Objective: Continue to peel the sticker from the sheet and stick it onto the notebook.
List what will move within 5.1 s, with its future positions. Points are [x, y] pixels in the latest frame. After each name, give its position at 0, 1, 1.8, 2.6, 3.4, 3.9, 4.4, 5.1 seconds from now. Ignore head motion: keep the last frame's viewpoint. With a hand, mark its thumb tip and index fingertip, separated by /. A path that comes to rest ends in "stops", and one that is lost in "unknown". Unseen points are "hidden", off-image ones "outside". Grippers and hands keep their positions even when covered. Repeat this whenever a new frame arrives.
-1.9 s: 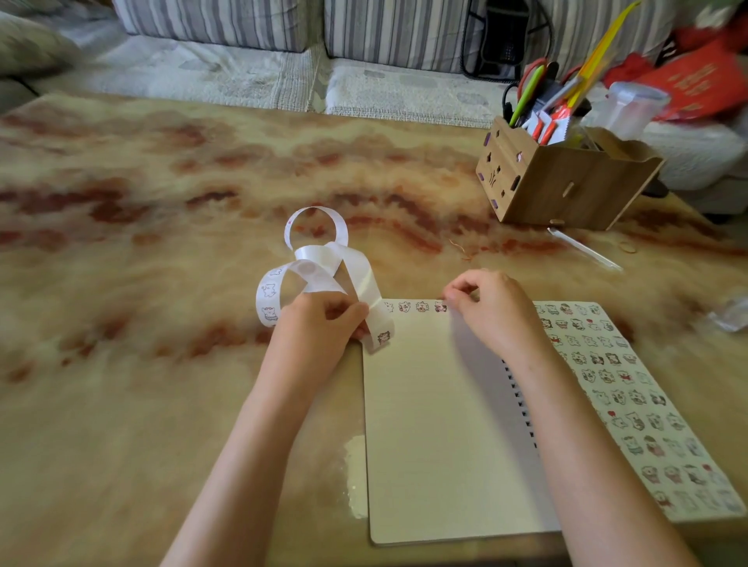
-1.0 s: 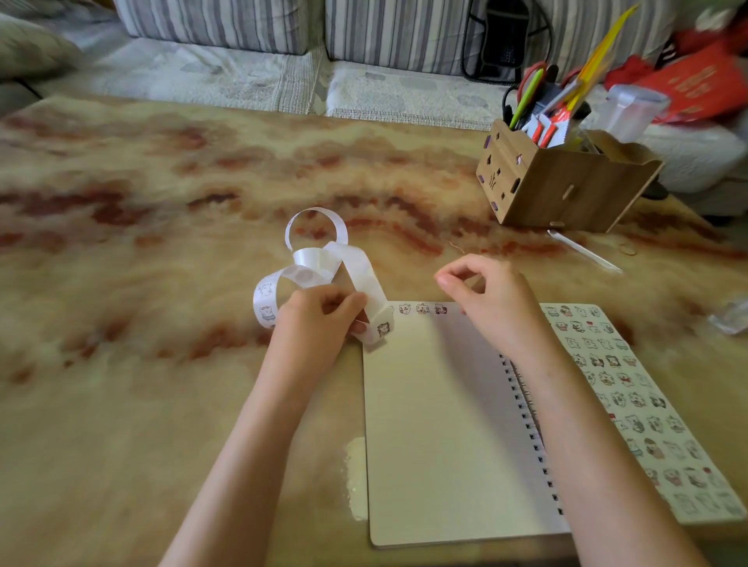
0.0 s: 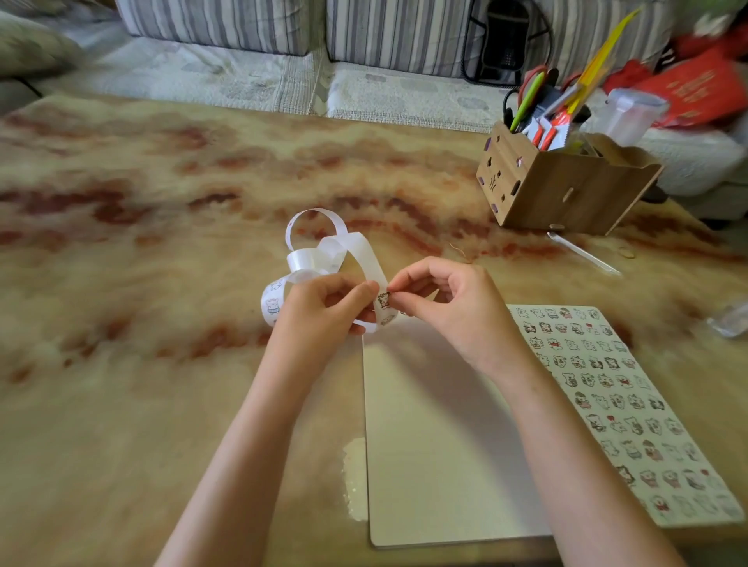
small sticker with square cartoon: [383, 299] [452, 294] [457, 307] stops
small round cartoon sticker: hidden [382, 337] [382, 341] [382, 342] [382, 343] [381, 342] [386, 315] [391, 301]
left hand: [371, 283]/[383, 298] [367, 297]/[373, 315] [366, 302]/[374, 322] [369, 304]/[375, 324] [366, 306]/[374, 325] [366, 304]/[374, 324] [362, 280]/[375, 299] [376, 284]/[387, 299]
right hand: [388, 298]/[387, 292] [447, 290]/[455, 289] [453, 301]/[458, 302] [452, 306]/[458, 304] [454, 298]/[457, 303] [465, 300]/[456, 302] [405, 296]/[407, 286] [396, 298]/[395, 293]

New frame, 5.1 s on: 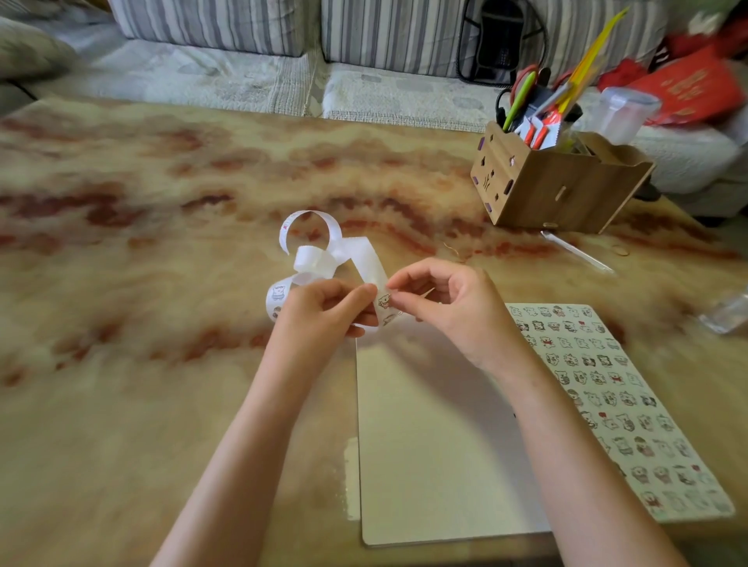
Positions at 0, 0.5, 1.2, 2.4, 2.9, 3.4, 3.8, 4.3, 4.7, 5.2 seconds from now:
small round cartoon sticker: [383, 300] [385, 302] [383, 304] [467, 296] [467, 307] stops
left hand: [368, 284]/[379, 299] [374, 288]/[384, 300] [366, 288]/[376, 303] [362, 299]/[371, 321] stops
right hand: [388, 297]/[387, 293] [389, 298]/[386, 294] [384, 303]/[384, 301] [464, 291]/[468, 289] [464, 305]/[466, 302] [465, 304]/[463, 304] [469, 300]/[463, 300] [466, 302]/[466, 296] [474, 296]/[466, 300] [475, 303]/[465, 299]

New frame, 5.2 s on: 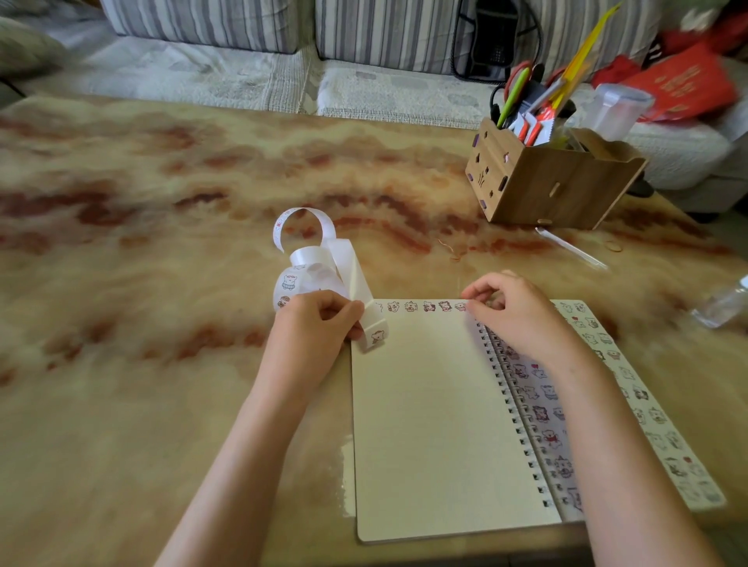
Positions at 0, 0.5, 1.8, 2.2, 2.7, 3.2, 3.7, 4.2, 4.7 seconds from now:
curled white sticker strip: [324, 263] [325, 259] [323, 248] [322, 254] [314, 256] stops
small round cartoon sticker: [378, 336] [376, 325] [363, 298] [353, 309] [368, 312] [359, 322] stops
small cartoon sticker with red heart: hidden hidden [364, 317] [352, 324] [340, 321] stops
left hand: [356, 300]/[365, 318] [352, 288]/[361, 307] [352, 280]/[364, 295] [340, 286]/[352, 304] [312, 284]/[326, 298] stops
right hand: [470, 300]/[460, 295] [468, 268]/[462, 269] [365, 294]/[367, 286] [354, 303]/[357, 300] [373, 307]/[373, 307] [363, 314]/[362, 316] [361, 315]/[363, 319] [360, 317]/[362, 319] [377, 305]/[372, 305]

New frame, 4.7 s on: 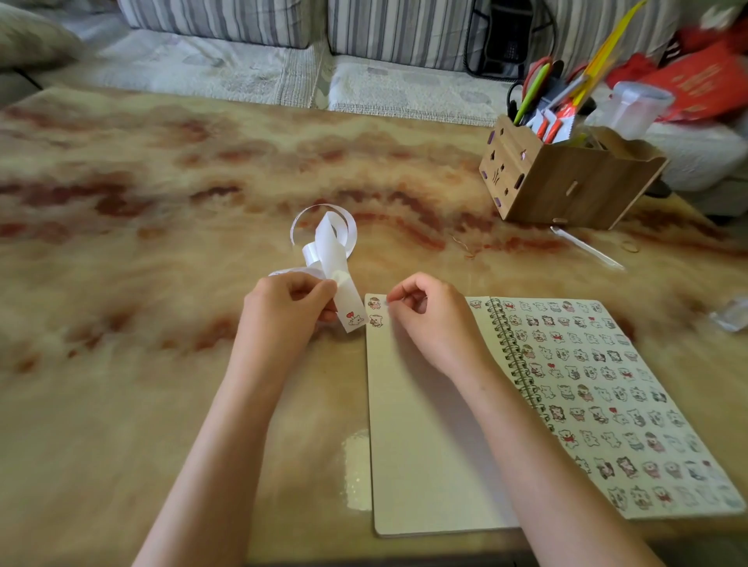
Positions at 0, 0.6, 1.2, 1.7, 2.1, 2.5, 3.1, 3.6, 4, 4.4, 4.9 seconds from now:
small cartoon sticker with red heart: [354, 318] [371, 323] [370, 331] [371, 332] [371, 311] [370, 301] [370, 299] [381, 284] [398, 316] stops
left hand: [327, 282]/[342, 295] [355, 285]/[364, 302] [358, 292]/[365, 312] [357, 294]/[363, 313] [346, 274]/[357, 288] [347, 260]/[359, 284] [361, 280]/[368, 295] [342, 278]/[353, 294] stops
right hand: [392, 301]/[387, 301] [429, 279]/[420, 271] [484, 296]/[483, 297] [484, 289]/[485, 298] [415, 272]/[417, 271] [369, 297]/[371, 290] [372, 294]/[370, 290] [385, 282]/[386, 282] [402, 307]/[402, 308] [397, 312]/[397, 312] [394, 315]/[398, 315]

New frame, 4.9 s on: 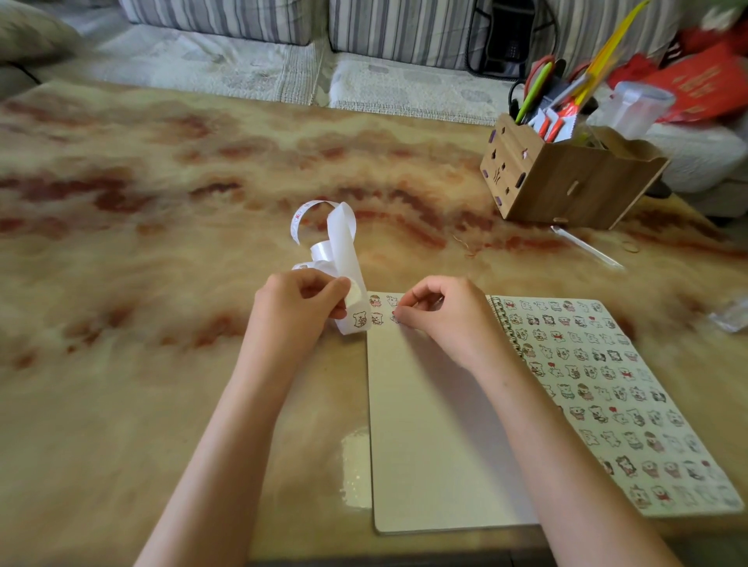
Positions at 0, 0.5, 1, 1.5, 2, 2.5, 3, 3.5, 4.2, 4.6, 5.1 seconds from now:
curled white sticker strip: [339, 250] [340, 250] [344, 245] [349, 236] [347, 235] [350, 237] [350, 238] [338, 242] stops
small round cartoon sticker: [360, 318] [361, 318] [367, 303] [384, 286] [380, 286] [382, 288] [380, 288] [424, 305] [416, 314] stops
left hand: [341, 279]/[352, 295] [343, 279]/[353, 295] [348, 261]/[359, 279] [359, 252]/[374, 277] [366, 265]/[377, 279] [369, 266]/[380, 280] [363, 267]/[375, 280] [342, 267]/[356, 282] [345, 270]/[359, 284] stops
right hand: [394, 313]/[399, 313] [393, 304]/[402, 304] [405, 271]/[399, 283] [387, 277]/[391, 268] [385, 282]/[383, 270] [384, 283]/[383, 277] [384, 281]/[387, 283] [428, 300]/[427, 301] [418, 309]/[417, 311] [417, 309]/[417, 311] [411, 312]/[417, 311]

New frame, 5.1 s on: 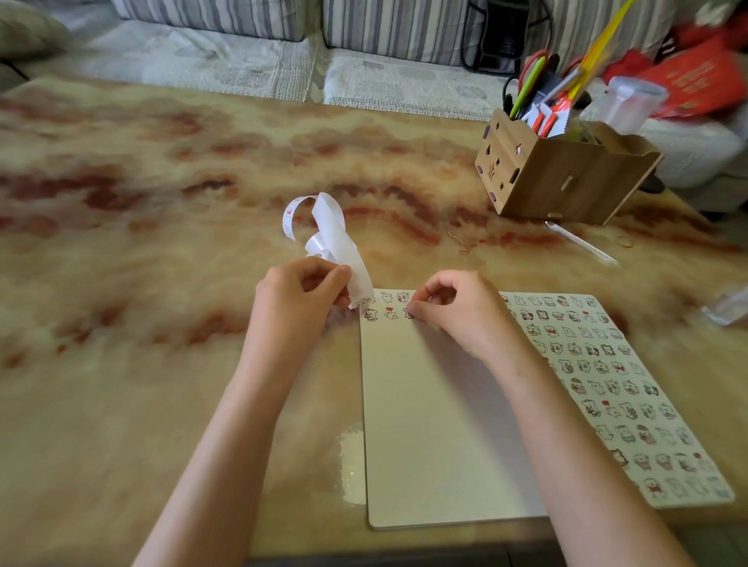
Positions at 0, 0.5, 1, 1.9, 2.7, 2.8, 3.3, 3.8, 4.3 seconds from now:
small round cartoon sticker: [365, 303] [367, 303] [378, 295] [384, 285] [380, 288] [381, 288] [441, 300] [429, 310] [428, 311]
left hand: [342, 268]/[355, 282] [345, 269]/[358, 285] [350, 259]/[361, 279] [375, 265]/[383, 283] [367, 267]/[376, 287] [367, 267]/[376, 285] [352, 263]/[363, 286] stops
right hand: [405, 308]/[411, 307] [402, 297]/[420, 294] [420, 265]/[418, 274] [386, 278]/[386, 271] [385, 281]/[386, 281] [383, 280]/[388, 280] [442, 293]/[441, 295] [427, 300]/[429, 305] [428, 305]/[427, 309]

